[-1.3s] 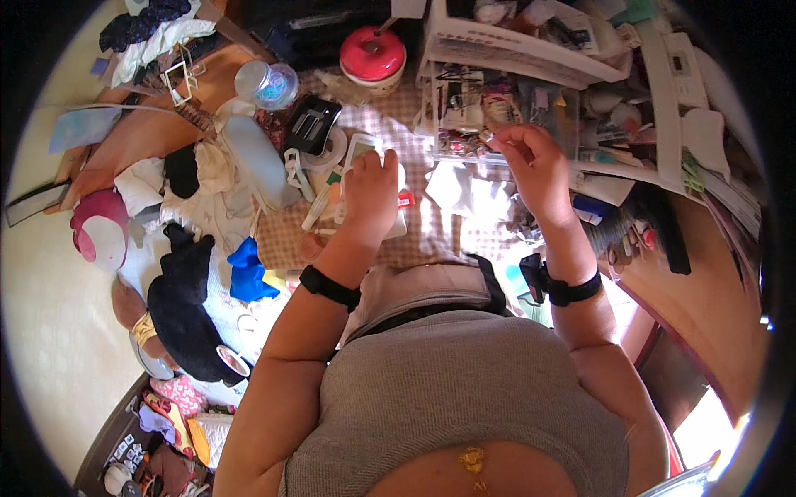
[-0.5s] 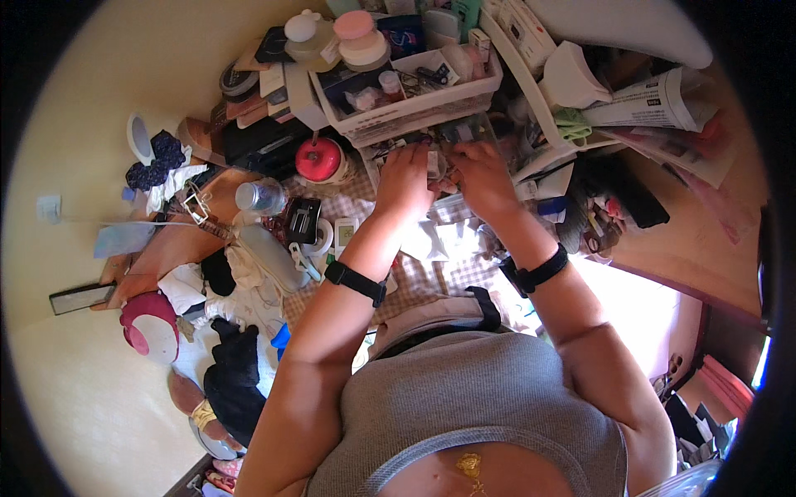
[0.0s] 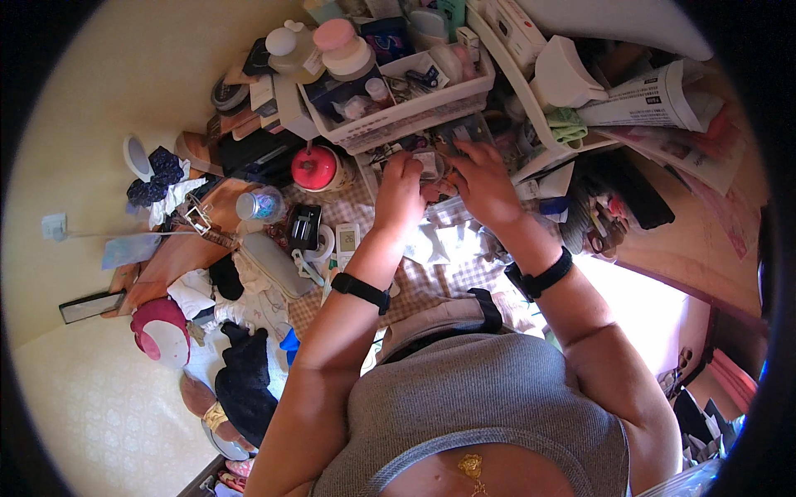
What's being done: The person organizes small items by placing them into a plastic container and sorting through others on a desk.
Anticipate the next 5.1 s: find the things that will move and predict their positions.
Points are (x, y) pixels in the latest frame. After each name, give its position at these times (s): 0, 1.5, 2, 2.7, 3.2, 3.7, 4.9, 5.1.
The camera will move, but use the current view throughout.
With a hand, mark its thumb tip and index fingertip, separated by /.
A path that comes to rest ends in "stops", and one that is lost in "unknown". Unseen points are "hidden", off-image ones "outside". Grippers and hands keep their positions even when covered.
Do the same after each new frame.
clear drawer of hair clips: (433, 155) (411, 137) (414, 124) stops
left hand: (429, 188)/(420, 166) (373, 158)/(337, 147) (391, 193)/(382, 179) (380, 177)/(387, 150) (378, 177)/(386, 147) (386, 188)/(390, 159) (423, 245)/(422, 238) (401, 209)/(399, 205)
right hand: (458, 181)/(451, 157) (454, 157)/(443, 139) (439, 199)/(435, 192) (449, 207)/(442, 201) (444, 208)/(435, 199) (451, 209)/(440, 202) (450, 185)/(444, 178) (440, 139)/(436, 133)

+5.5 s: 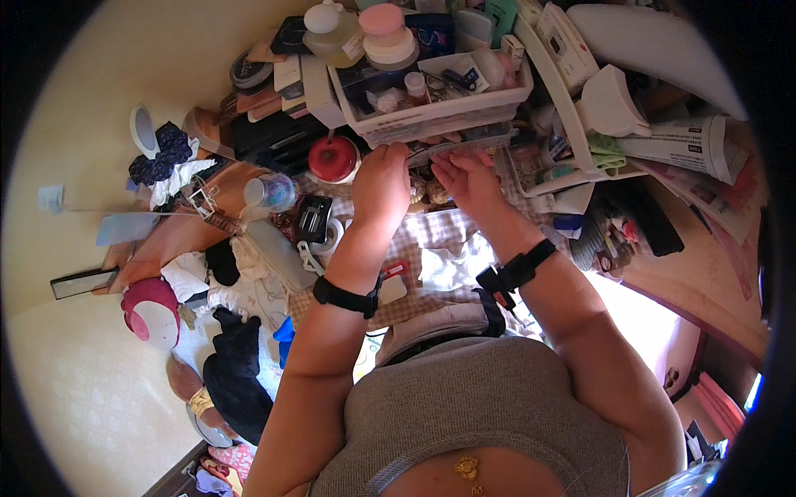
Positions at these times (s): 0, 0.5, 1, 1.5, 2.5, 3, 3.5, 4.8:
clear plastic drawer tray for plush accessories: (445, 180) (445, 180) (444, 183) (446, 182) (453, 177) (452, 173) (452, 173) (455, 206)
left hand: (405, 161)/(403, 154) (398, 166)/(399, 154) (407, 209)/(397, 204) (403, 209)/(394, 204) (404, 130)/(426, 96) (401, 117)/(423, 83) (401, 117)/(420, 83) (408, 174)/(418, 136)
right hand: (455, 158)/(455, 150) (455, 163)/(455, 149) (453, 145)/(450, 133) (459, 142)/(454, 131) (471, 213)/(465, 208) (466, 211)/(461, 207) (454, 213)/(449, 208) (480, 225)/(476, 213)

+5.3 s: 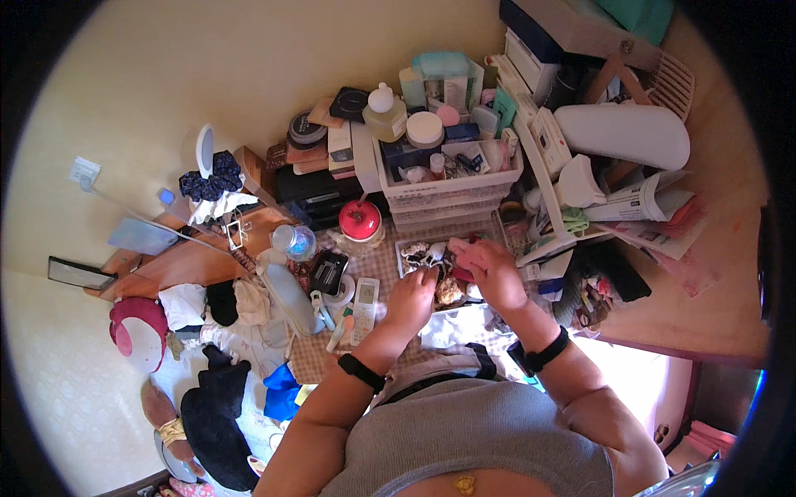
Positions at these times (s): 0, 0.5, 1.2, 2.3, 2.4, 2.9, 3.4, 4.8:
small pink jar: (446, 116) (449, 116) (462, 102) (427, 105) (429, 103) (423, 105) stops
round black compact: (307, 127) (307, 127) (307, 127) (307, 127) (307, 127) (307, 127) (299, 139) (309, 172)
square black compact: (350, 104) (350, 104) (350, 104) (350, 104) (350, 104) (351, 104) (341, 105) (325, 119)
left hand: (431, 288)/(435, 266) (403, 178)/(381, 141) (403, 174)/(376, 139) (412, 161)/(371, 122) (408, 163)/(369, 124) (353, 134)/(365, 103) (353, 127)/(342, 105) (372, 212)/(367, 209)
right hand: (471, 264)/(469, 247) (448, 118)/(447, 108) (459, 101)/(459, 93) (432, 132)/(432, 91) (435, 131)/(438, 90) (426, 189)/(425, 159) (425, 191)/(420, 169) (400, 235)/(396, 227)

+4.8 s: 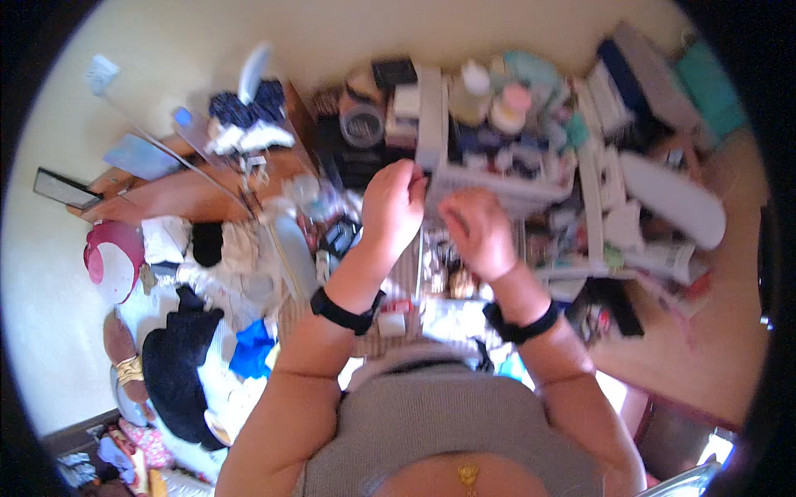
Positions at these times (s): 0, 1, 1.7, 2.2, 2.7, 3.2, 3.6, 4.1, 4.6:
beige spiral hair tie: hidden (438, 275) (405, 276) (375, 273) (368, 275) stops
white cat plush with red bow: hidden (485, 285) (449, 275) (390, 270) (395, 276) (400, 283) stops
pink plush hair clip: (487, 254) (487, 254) (487, 254) (487, 254) (484, 254) (477, 244) (468, 236) (390, 249) (399, 249)
bunch of brown and cream scrunchies: (444, 247) (444, 247) (444, 247) (444, 247) (435, 246) (435, 238) (405, 247) (361, 243) (353, 235)
left hand: (420, 184)/(416, 180) (428, 282)/(433, 273) (399, 286)/(399, 269) (373, 278)/(369, 262) (428, 264)/(440, 246) (440, 259)/(458, 239) (401, 251)/(407, 223) (361, 261)/(363, 228) (449, 287)/(449, 278)
right hand: (448, 217)/(448, 207) (495, 291)/(495, 272) (460, 272)/(444, 261) (399, 286)/(403, 266) (486, 263)/(494, 246) (477, 256)/(478, 240) (462, 252)/(469, 234) (404, 270)/(407, 241) (460, 260)/(459, 245)

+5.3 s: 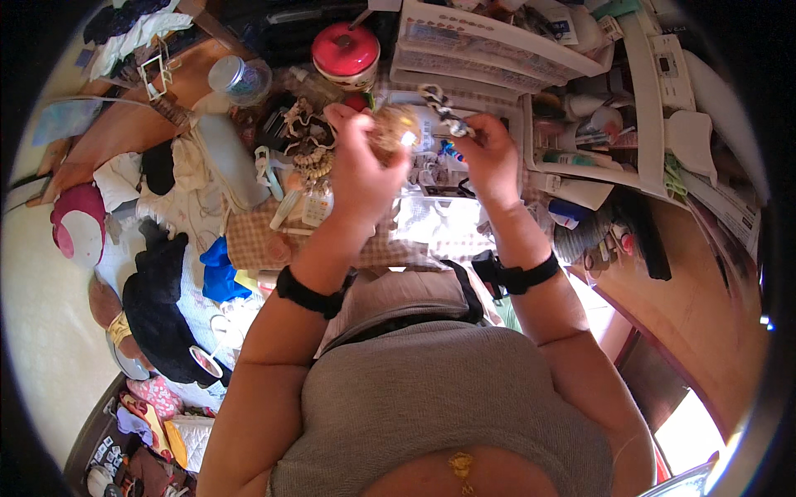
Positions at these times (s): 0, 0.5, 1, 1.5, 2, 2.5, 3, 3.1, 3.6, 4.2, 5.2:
brown fuzzy plush accessory: (392, 130) (316, 134) (318, 134) (318, 134) (318, 134) hidden hidden hidden hidden hidden hidden
black and white checkered scrunchie: (445, 112) (342, 126) (342, 126) (342, 126) (342, 126) hidden hidden hidden hidden hidden hidden
white card of hair clips: hidden hidden hidden (428, 160) (398, 140) (353, 130) (322, 132) (325, 132) (325, 135) (316, 139) hidden
multicolored hair tie: (449, 153) (449, 153) (451, 146) (450, 159) (460, 151) (409, 156) (356, 136) (360, 137) stops
white envelope with red logo: (429, 134) (429, 134) (429, 134) (429, 134) (429, 134) (429, 134) (429, 134) (429, 134) (429, 134) (440, 138) (353, 124)
left hand: (404, 149)/(375, 124) (324, 150)/(300, 122) (427, 163)/(430, 157) (423, 154)/(423, 149) (380, 141)/(380, 120) (340, 147)/(337, 124) (323, 154)/(311, 138) (326, 158)/(312, 146) (313, 163)/(297, 149) (424, 202)/(433, 193) (340, 140)/(338, 126)
right hand: (453, 137)/(458, 128) (390, 150)/(385, 134) (464, 144)/(459, 130) (461, 164)/(460, 152) (457, 157)/(462, 142) (412, 149)/(408, 135) (384, 145)/(383, 116) (389, 146)/(387, 119) (446, 144)/(454, 125) (473, 146)/(495, 132) (422, 160)/(417, 147)

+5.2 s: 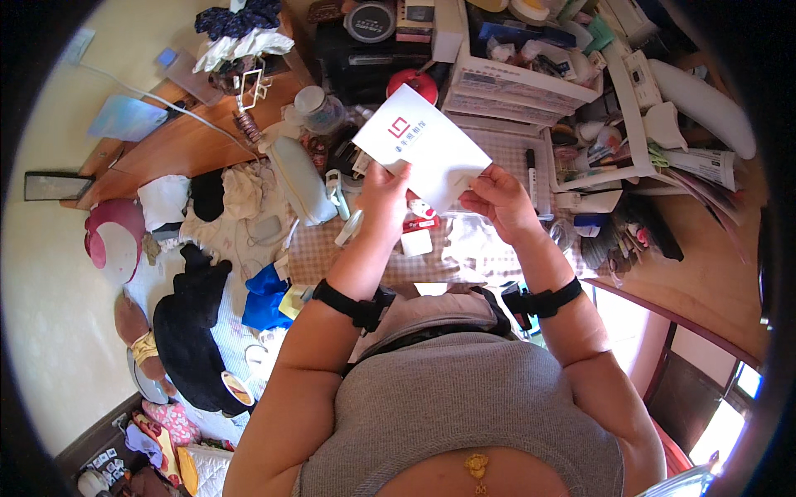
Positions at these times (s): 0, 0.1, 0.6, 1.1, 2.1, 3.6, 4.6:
white envelope with red logo: (422, 147) (404, 153) (365, 160) (357, 154) stops
instant photo: (497, 197) (497, 197) (497, 197) (489, 194) (448, 159) (395, 164) (381, 169)
black hair tie: (502, 194) (502, 194) (502, 194) (490, 190) (476, 176) (430, 168) hidden
left hand: (408, 162)/(404, 153) (381, 168)/(375, 159) (358, 190)/(335, 175) (449, 216)/(453, 196) (437, 182)/(438, 179) (386, 185)/(373, 177) (445, 199)/(434, 188)
right hand: (471, 179)/(465, 171) (446, 187)/(443, 179) (406, 199)/(410, 199) (498, 191)/(502, 179) (475, 177)/(467, 171) (450, 185)/(447, 173) (511, 190)/(518, 165)

